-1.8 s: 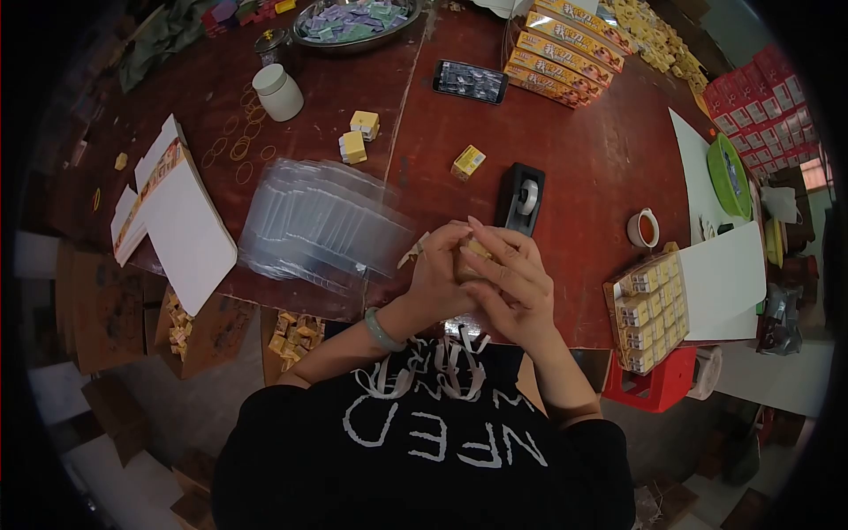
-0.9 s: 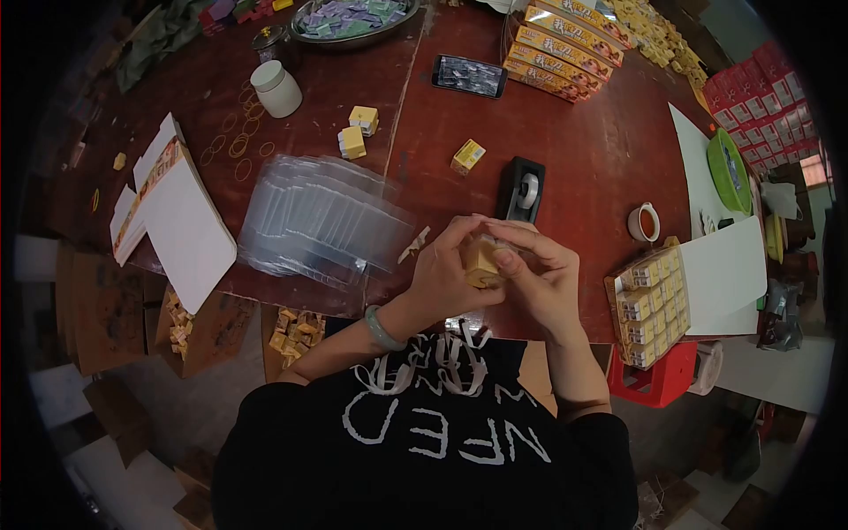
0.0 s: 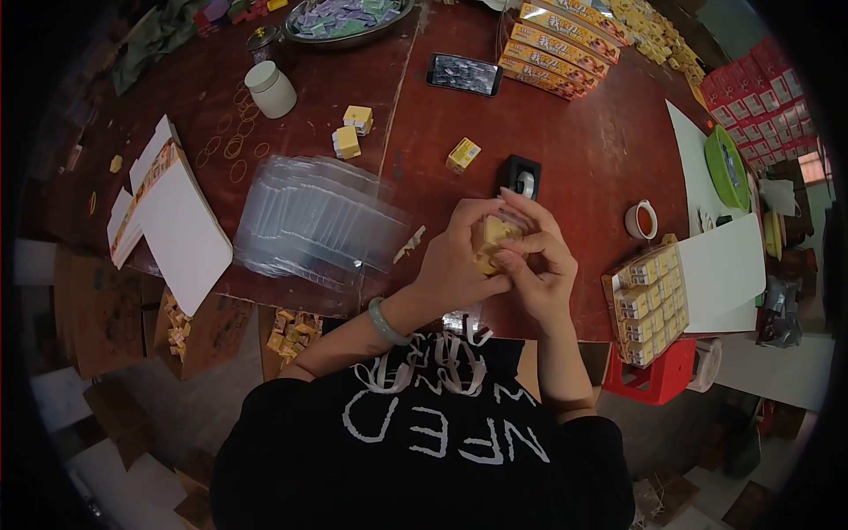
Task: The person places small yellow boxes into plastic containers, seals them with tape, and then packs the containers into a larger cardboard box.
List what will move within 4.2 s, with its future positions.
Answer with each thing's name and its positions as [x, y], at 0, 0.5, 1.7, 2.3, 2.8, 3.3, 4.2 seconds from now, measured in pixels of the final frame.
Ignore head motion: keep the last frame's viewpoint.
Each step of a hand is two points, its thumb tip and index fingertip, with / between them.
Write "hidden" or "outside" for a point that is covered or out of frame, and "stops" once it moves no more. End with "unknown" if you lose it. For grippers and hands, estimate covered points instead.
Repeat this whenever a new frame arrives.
clear plastic container of small yellow boxes: [494, 246] [463, 302] [491, 290] [508, 299] [509, 309] [572, 376] [649, 323]
left hand: [518, 266]/[495, 204] [492, 274]/[490, 265] [518, 304]/[520, 255] [524, 305]/[528, 247] [530, 296]/[545, 239] [597, 335]/[616, 342] [630, 296]/[656, 291]
right hand: [496, 255]/[505, 249] [520, 230]/[517, 231] [557, 270]/[552, 252] [534, 278]/[537, 242] [563, 291]/[579, 262] [605, 399]/[635, 348] [651, 341]/[680, 333]

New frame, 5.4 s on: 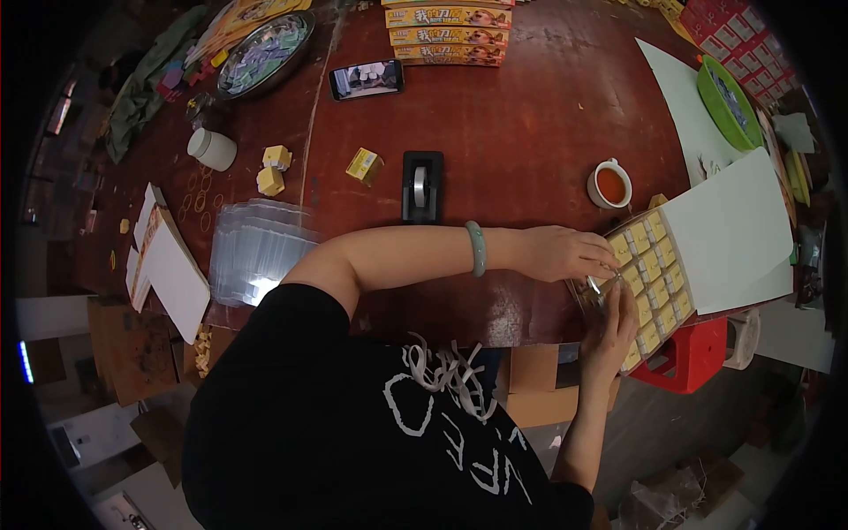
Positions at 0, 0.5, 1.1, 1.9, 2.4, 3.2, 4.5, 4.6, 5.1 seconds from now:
yellow printed cardboard display box with lid: [636, 289] [636, 289] [631, 291] [627, 302] [615, 316] [583, 317] [581, 322] stops
left hand: [583, 280]/[608, 278] [584, 298]/[620, 269] [604, 259]/[609, 232] [655, 279]/[669, 249] [651, 291]/[663, 249] [539, 355]/[569, 341] [549, 366]/[573, 359] [539, 365]/[565, 362] [520, 365]/[545, 362]
right hand: [606, 320]/[622, 286] [586, 316]/[618, 285] [699, 287]/[702, 284] [676, 327]/[677, 305] [660, 303]/[680, 283] [543, 384]/[588, 346] [568, 394]/[602, 372] [569, 397]/[601, 375] [555, 393]/[590, 389]

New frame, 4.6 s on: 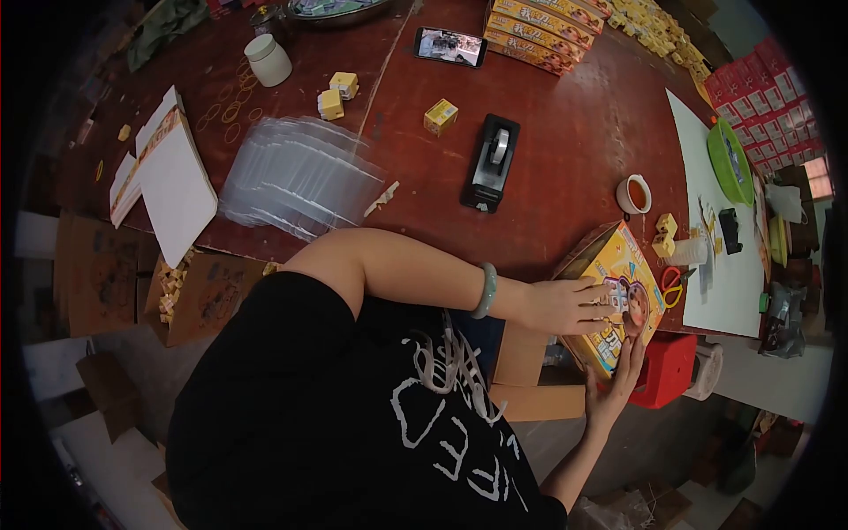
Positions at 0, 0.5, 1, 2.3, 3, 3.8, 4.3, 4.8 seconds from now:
yellow printed cardboard display box with lid: [607, 299] [605, 301] [602, 307] [442, 269] stops
left hand: [578, 327]/[603, 324] [560, 326]/[585, 324] [580, 333]/[611, 334] [440, 214]/[475, 138] [495, 191]/[525, 129] [493, 190]/[529, 141] [505, 156]/[532, 121] [510, 132]/[531, 119]
right hand: [592, 366]/[629, 342] [574, 366]/[616, 357] [580, 369]/[622, 368] [506, 229]/[525, 193] [505, 179]/[502, 171] [501, 196]/[499, 196] [550, 178]/[549, 168] [546, 150]/[537, 118]

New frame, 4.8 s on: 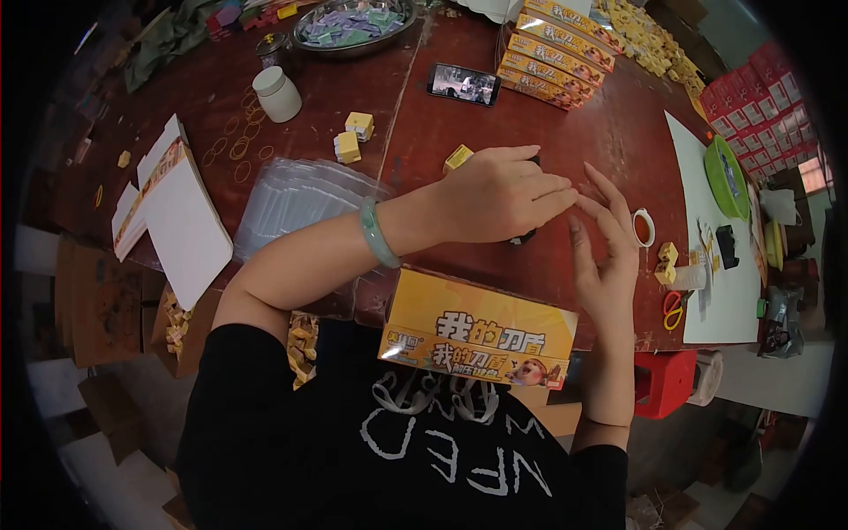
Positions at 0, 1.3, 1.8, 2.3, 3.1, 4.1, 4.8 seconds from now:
yellow printed cardboard display box with lid: [480, 330] [479, 330] [477, 327] [473, 325] [468, 309] [480, 304] [481, 309]
left hand: [548, 209]/[567, 196] [449, 379]/[473, 365] [450, 376]/[471, 364] [453, 376]/[470, 363] [482, 381]/[486, 365] [511, 359]/[508, 313] [507, 364]/[508, 283]
right hand: [577, 223]/[572, 194] [515, 325]/[518, 327] [496, 338]/[495, 335] [490, 347]/[501, 332] [508, 301]/[516, 269] [532, 286]/[535, 261] [521, 280]/[518, 260]

